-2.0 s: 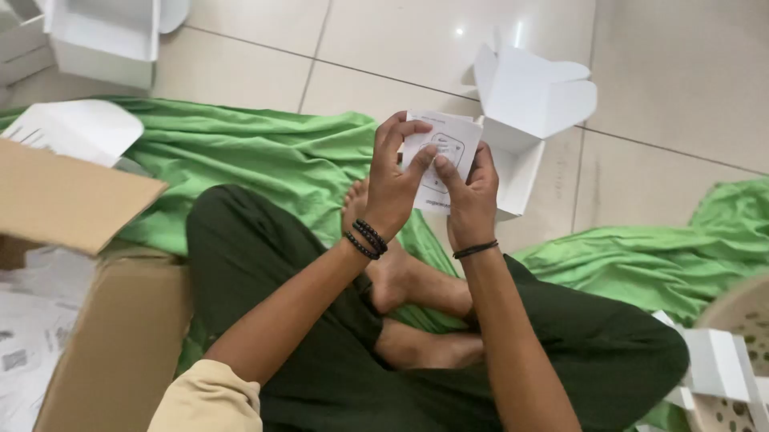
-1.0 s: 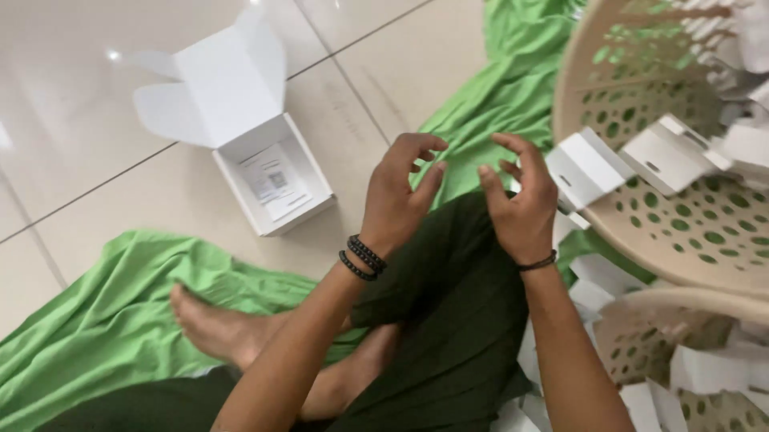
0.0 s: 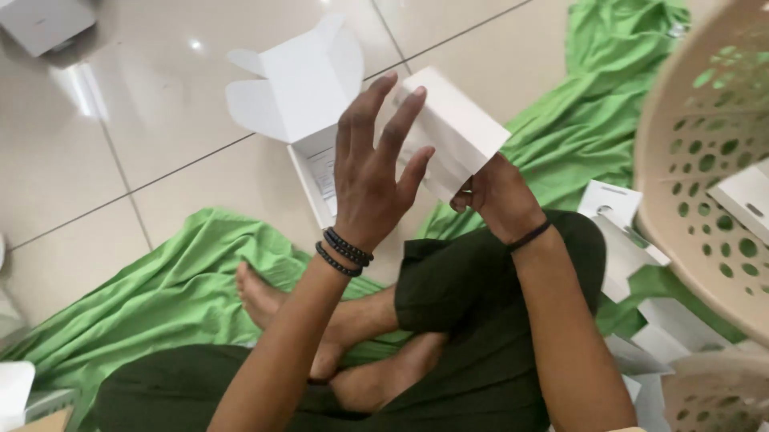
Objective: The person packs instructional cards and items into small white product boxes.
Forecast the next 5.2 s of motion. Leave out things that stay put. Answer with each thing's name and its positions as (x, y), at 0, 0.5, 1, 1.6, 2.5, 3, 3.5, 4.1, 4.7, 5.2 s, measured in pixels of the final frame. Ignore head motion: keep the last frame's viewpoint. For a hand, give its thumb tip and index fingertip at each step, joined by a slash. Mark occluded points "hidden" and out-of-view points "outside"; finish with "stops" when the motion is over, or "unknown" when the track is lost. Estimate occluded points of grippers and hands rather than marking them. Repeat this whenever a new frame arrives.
white product box: (320, 174) (320, 174) (337, 169) (344, 194) (344, 194) (344, 194) (344, 194) (344, 194) (344, 194) (329, 180)
slotted white cardboard insert: (447, 130) (333, 159) (337, 158) (349, 197) (349, 197) (349, 197) (349, 197) hidden hidden hidden
white cardboard tray insert: hidden hidden hidden hidden outside outside (650, 335) (322, 148) (318, 158) (312, 167)
left hand: (430, 143)/(407, 85) (315, 158)/(307, 135) (306, 150)/(309, 142) (524, 228)/(535, 214) outside outside (563, 344)/(567, 263) (299, 174)/(281, 129) (313, 200)/(280, 151) (310, 203)/(277, 147)
right hand: (492, 144)/(457, 147) (377, 172)/(386, 153) (361, 195)/(370, 155) (530, 229)/(568, 196) (747, 393)/outside outside (561, 361)/(559, 317) (391, 124)/(390, 92) (367, 155)/(350, 125) (354, 164)/(336, 134)

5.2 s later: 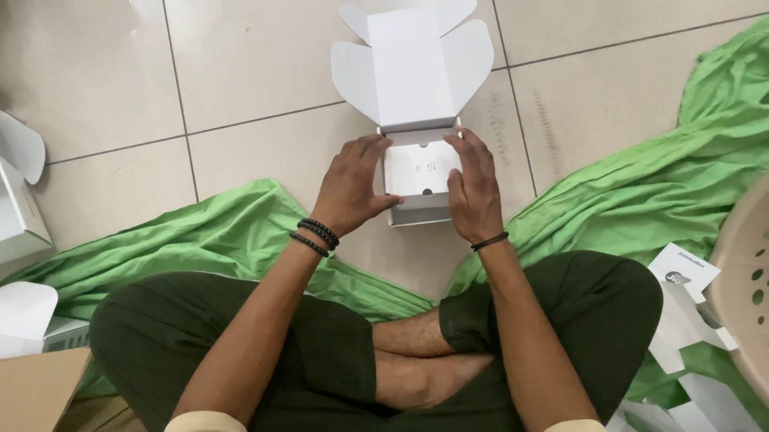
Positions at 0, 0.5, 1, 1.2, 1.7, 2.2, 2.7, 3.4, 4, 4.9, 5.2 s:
white product box: (421, 182) (414, 174) (413, 174) (416, 177) (415, 172) (424, 181) (422, 187) (442, 182) (438, 182) (432, 160) (431, 153)
left hand: (399, 203)/(384, 138) (382, 181)/(382, 133) (371, 113)/(356, 93) (345, 98)/(362, 93) (335, 110)/(380, 127) (379, 154)/(376, 141) (394, 180)/(381, 180) (386, 170)/(396, 158) (391, 175)/(388, 164) (372, 188)/(368, 159) (362, 175)/(353, 149)
right hand: (458, 174)/(449, 138) (444, 201)/(452, 136) (505, 101)/(489, 90) (519, 67)/(472, 72) (520, 129)/(476, 132) (489, 160)/(469, 157) (452, 193)/(467, 171) (521, 191)/(500, 153) (491, 179)/(492, 159) (467, 200)/(498, 160) (456, 189)/(449, 182)

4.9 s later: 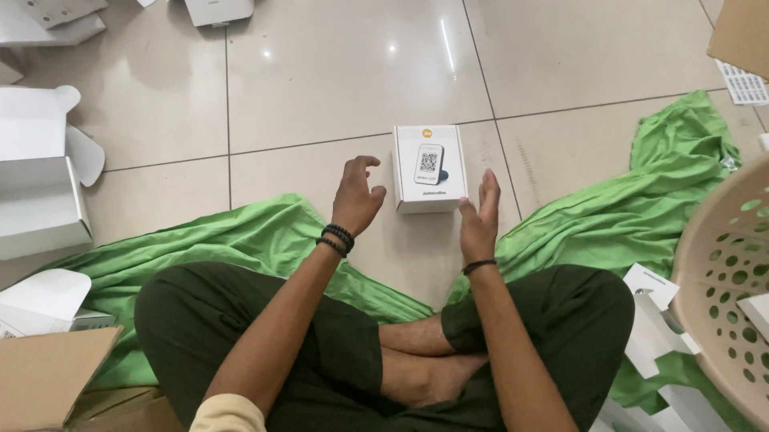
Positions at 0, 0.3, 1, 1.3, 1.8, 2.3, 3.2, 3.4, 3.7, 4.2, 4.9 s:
white product box: (38, 204) (38, 204) (38, 204) (38, 204) (81, 212) (231, 139) (425, 162) (440, 188) stops
left hand: (378, 188)/(375, 165) (371, 177)/(363, 156) (366, 170)/(356, 157) (261, 144)/(244, 129) (117, 259)/(107, 250) (247, 159)/(253, 154) (447, 207)/(442, 197) (415, 201)/(411, 168) (156, 300)/(114, 270) outside outside
right hand: (459, 201)/(484, 169) (448, 199)/(441, 196) (374, 181)/(376, 153) (372, 192)/(377, 169) (357, 205)/(358, 179) (408, 204)/(415, 176) (457, 185)/(458, 173) (431, 180)/(435, 162) (207, 264)/(190, 238) outside outside

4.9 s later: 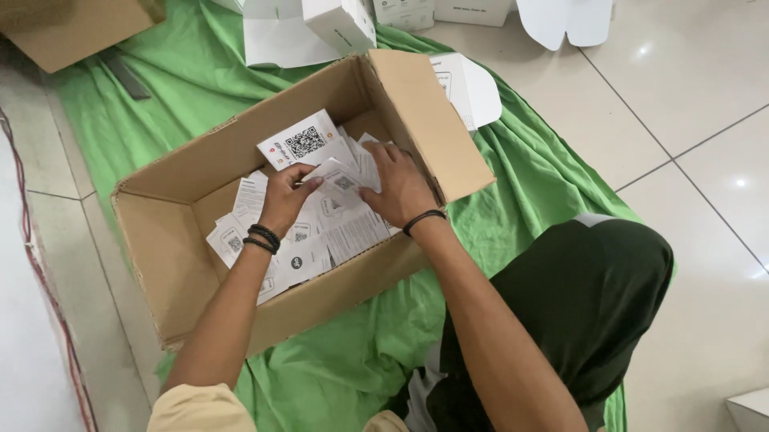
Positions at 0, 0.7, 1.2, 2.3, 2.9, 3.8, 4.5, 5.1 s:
bunch of instruction cards: (340, 181) (348, 166) (349, 157) (400, 144) (417, 130) (420, 130) (423, 137) (511, 97)
loose pile of QR code cards: (303, 144) (303, 144) (303, 144) (303, 144) (303, 144) (326, 172) (281, 175) (281, 175)
left hand: (320, 181)/(321, 175) (321, 192)/(306, 182) (327, 166)/(319, 145) (303, 161)/(308, 156) (368, 208)/(367, 150) (301, 152)/(305, 120) (349, 169)/(347, 164) (437, 84)/(419, 56)
right hand: (361, 191)/(368, 144) (372, 168)/(380, 159) (365, 162)/(372, 137) (401, 147)/(402, 126) (420, 137)/(423, 113) (423, 139)/(422, 116) (426, 146)/(432, 116) (513, 109)/(540, 88)

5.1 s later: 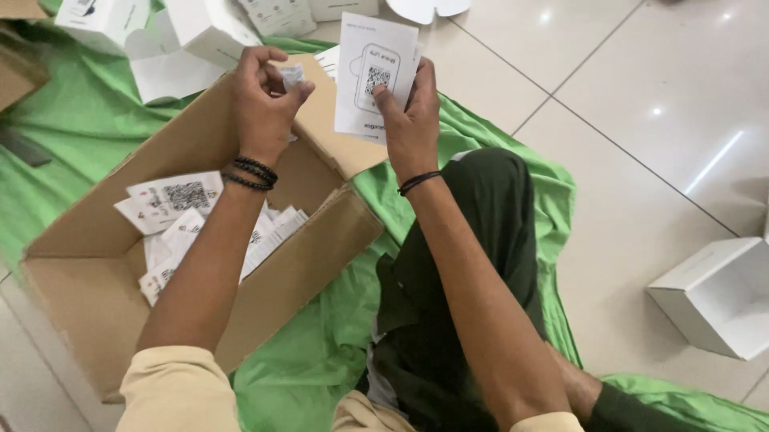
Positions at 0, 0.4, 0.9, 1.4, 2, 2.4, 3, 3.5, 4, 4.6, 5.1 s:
white product box: (715, 298) (715, 298) (715, 298) (715, 298) (715, 298) (715, 298) (696, 265) (730, 272) stops
bunch of instruction cards: (376, 78) (634, 63) (727, 244) (626, 272) stops
small white sachet: (291, 78) (658, 72) hidden hidden (751, 295) (751, 295) hidden hidden hidden hidden hidden
slotted white cardboard insert: hidden hidden outside outside outside outside (740, 276) (754, 303) (756, 277) stops
left hand: (312, 83)/(286, 62) (646, 93)/(626, 66) (717, 244)/(742, 211) outside outside outside (746, 249)/(766, 257) outside outside outside outside
right hand: (377, 87)/(394, 64) (678, 78)/(688, 60) (760, 254)/outside outside outside outside (716, 331)/(743, 325) (759, 368)/outside outside outside outside

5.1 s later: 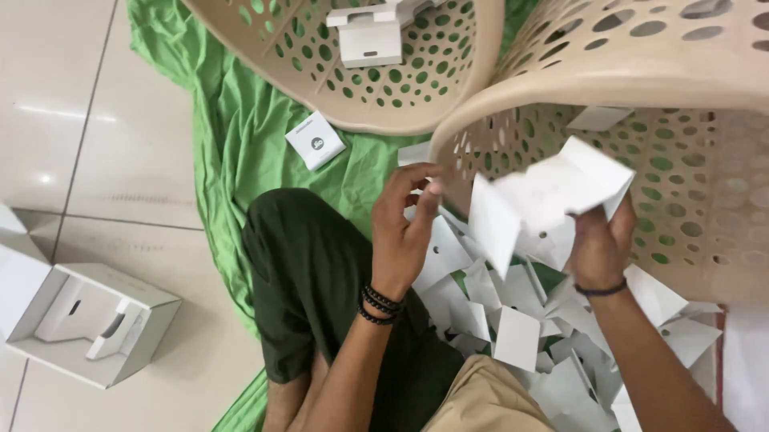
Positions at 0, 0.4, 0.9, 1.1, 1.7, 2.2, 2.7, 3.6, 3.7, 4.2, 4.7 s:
white product box: (94, 324) (94, 324) (94, 324) (94, 324) (94, 324) (87, 326) (99, 343) (86, 347) (93, 344) (148, 327) (52, 342)
white cardboard tray insert: (547, 204) (369, 255) (19, 335) (7, 352) (36, 362) (58, 344) (60, 354) hidden hidden hidden hidden
left hand: (442, 188)/(443, 171) (285, 296)/(262, 200) outside (13, 397)/outside (77, 389)/outside (80, 378)/(7, 366) outside outside outside (108, 366)/(84, 371) outside
right hand: (587, 198)/(594, 172) (388, 202)/(347, 169) (59, 236)/(31, 229) outside (18, 339)/outside (128, 338)/(38, 299) (2, 314)/(39, 262) (56, 252)/(45, 287) (46, 263)/(49, 291) (132, 317)/(140, 284) (40, 306)/(48, 286)

